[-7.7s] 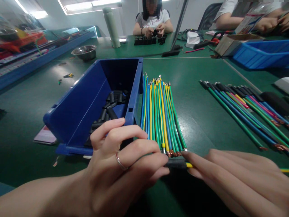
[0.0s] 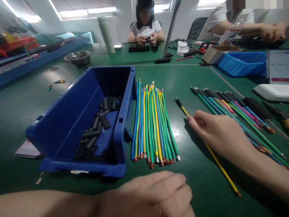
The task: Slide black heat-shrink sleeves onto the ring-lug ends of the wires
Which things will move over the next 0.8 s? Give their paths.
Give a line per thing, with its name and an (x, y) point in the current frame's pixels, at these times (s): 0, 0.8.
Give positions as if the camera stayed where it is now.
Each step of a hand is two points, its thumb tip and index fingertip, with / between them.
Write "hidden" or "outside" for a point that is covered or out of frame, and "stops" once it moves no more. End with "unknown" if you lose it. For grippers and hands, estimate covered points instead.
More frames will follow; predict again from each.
yellow-green wire with ring lug: (205, 143) (197, 123)
black heat-shrink sleeve: (179, 103) (179, 93)
right hand: (184, 118)/(199, 130) (192, 123)/(206, 136)

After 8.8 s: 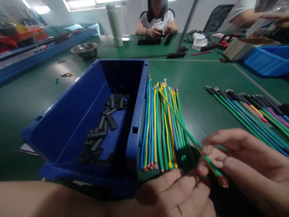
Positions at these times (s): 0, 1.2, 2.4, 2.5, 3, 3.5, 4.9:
yellow-green wire with ring lug: (190, 136) (214, 122) (260, 111) (257, 112) (231, 131) hidden (231, 175)
left hand: (203, 207)/(211, 198) (189, 186)/(199, 175) (195, 208)/(191, 164) (194, 208)/(191, 163) (191, 212)/(195, 164) (185, 208)/(190, 163) outside/(194, 165)
right hand: (209, 157)/(205, 145) (212, 131)/(190, 127) (255, 119)/(229, 129) (253, 120)/(226, 124) (235, 138)/(211, 142) unknown

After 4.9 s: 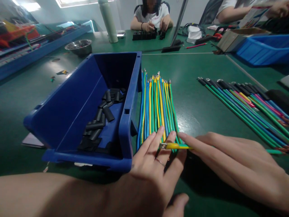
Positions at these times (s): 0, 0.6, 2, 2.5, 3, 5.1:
yellow-green wire with ring lug: (214, 149) (217, 159) (230, 157) (223, 155) (227, 158) (234, 158)
right hand: (207, 150)/(181, 131) (198, 158)/(176, 141) (200, 149)/(187, 140) (200, 153)/(188, 147) (202, 153)/(189, 148) (210, 154)/(193, 144)

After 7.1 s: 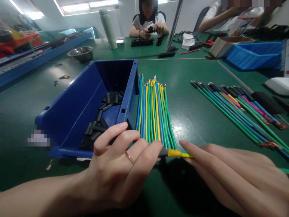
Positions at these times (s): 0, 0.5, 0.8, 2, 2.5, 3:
yellow-green wire with ring lug: (217, 162) (216, 161) (216, 162) (213, 154) (210, 151) (207, 151)
black heat-shrink sleeve: (162, 153) (165, 158) (165, 158) (163, 143) (163, 141) (168, 144)
left hand: (147, 152)/(159, 145) (137, 155)/(161, 152) (147, 158)/(160, 151) (157, 149)/(154, 126) (148, 144)/(150, 132) (138, 152)/(154, 137)
right hand: (200, 160)/(181, 148) (207, 169)/(177, 149) (210, 170)/(179, 151) (208, 162)/(185, 138) (208, 161)/(184, 138) (199, 158)/(182, 135)

